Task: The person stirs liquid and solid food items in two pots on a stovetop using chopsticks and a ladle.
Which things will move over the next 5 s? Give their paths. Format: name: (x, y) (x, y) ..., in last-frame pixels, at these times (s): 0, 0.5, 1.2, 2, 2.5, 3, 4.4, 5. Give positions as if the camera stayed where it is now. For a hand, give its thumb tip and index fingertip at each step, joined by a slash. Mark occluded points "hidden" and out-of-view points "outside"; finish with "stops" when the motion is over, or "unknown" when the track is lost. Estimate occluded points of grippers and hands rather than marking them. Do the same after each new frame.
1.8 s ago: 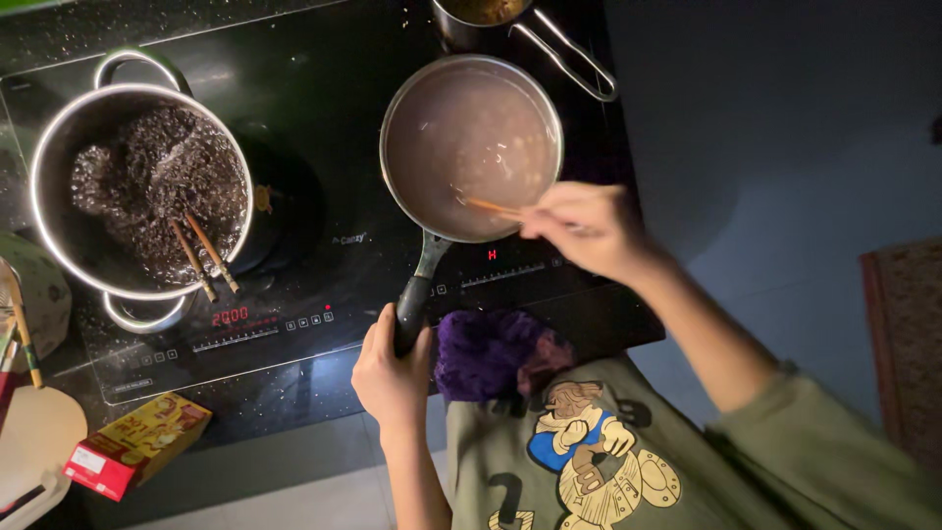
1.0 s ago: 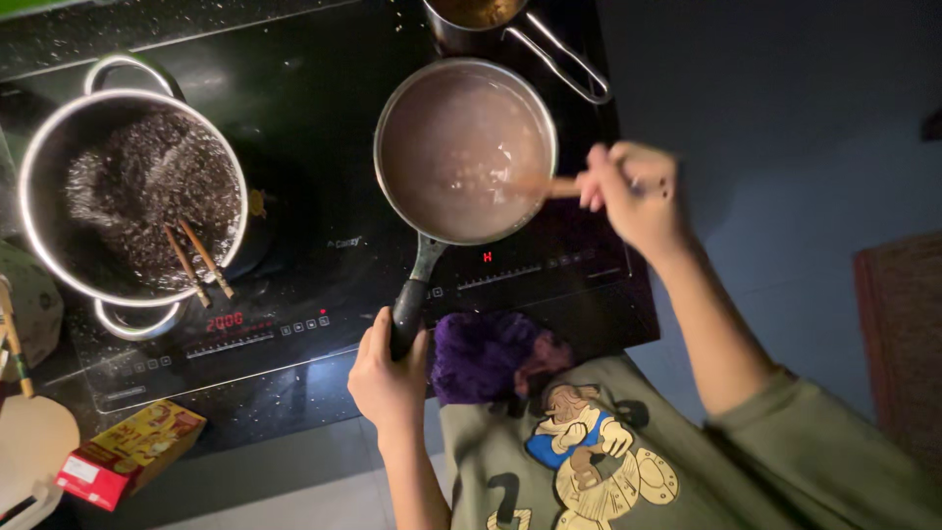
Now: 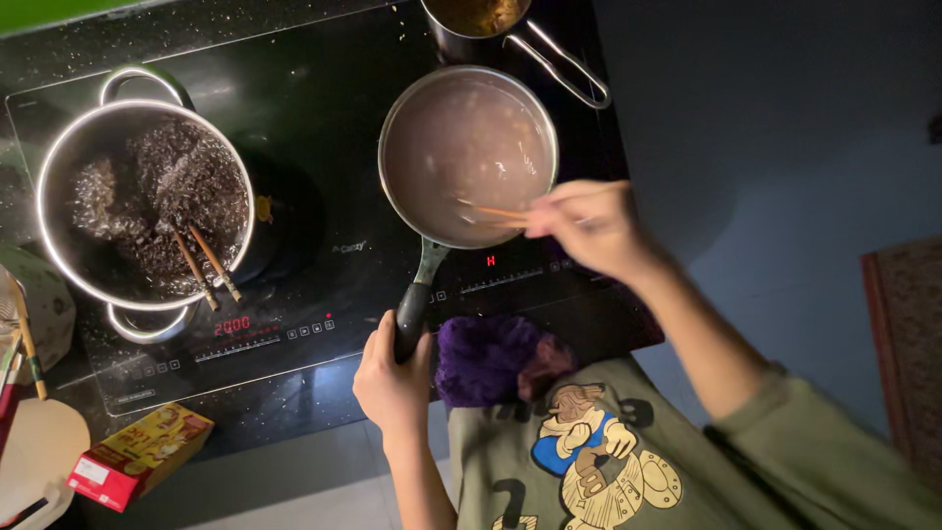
pair of wooden chopsticks: (530, 219) (576, 164) (586, 173) (543, 176) (521, 223) (576, 180) (541, 202) (548, 206)
left hand: (423, 329)/(388, 310) (422, 327)/(390, 307) (423, 328)/(390, 310) (426, 334)/(391, 310) (425, 331)/(392, 307) (424, 330)/(392, 310) (534, 485)/(553, 361) (366, 351)/(293, 302)
right hand: (544, 195)/(542, 212) (559, 163)/(552, 181) (567, 163)/(561, 187) (536, 191)/(533, 198) (544, 209)/(540, 224) (564, 171)/(557, 192) (543, 196)/(538, 210) (555, 204)/(547, 205)

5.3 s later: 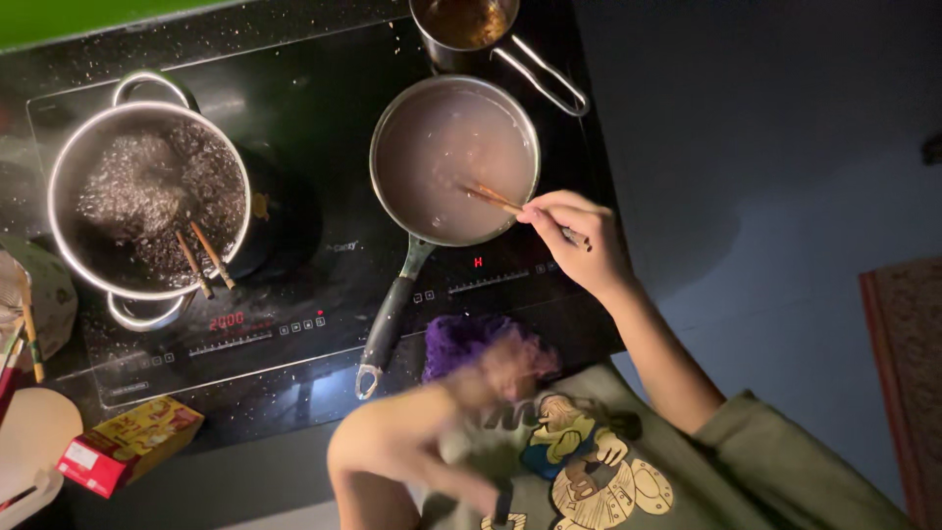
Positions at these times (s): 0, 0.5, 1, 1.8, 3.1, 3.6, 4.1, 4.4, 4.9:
pair of wooden chopsticks: (525, 215) (536, 201) (518, 221) (490, 214) (545, 196) (524, 183) (482, 225) (502, 188) (506, 222)
left hand: (425, 337)/(395, 270) (406, 305)/(408, 283) (431, 396)/(432, 329) (452, 365)/(439, 296) (445, 370)/(438, 335) (446, 354)/(444, 322) (453, 351)/(448, 320) stops
right hand: (531, 211)/(524, 213) (543, 190)/(533, 193) (530, 198)/(522, 211) (499, 207)/(492, 206) (547, 179)/(535, 198) (528, 184)/(518, 190) (501, 224)/(498, 227) (524, 190)/(513, 199) (507, 222)/(503, 222)

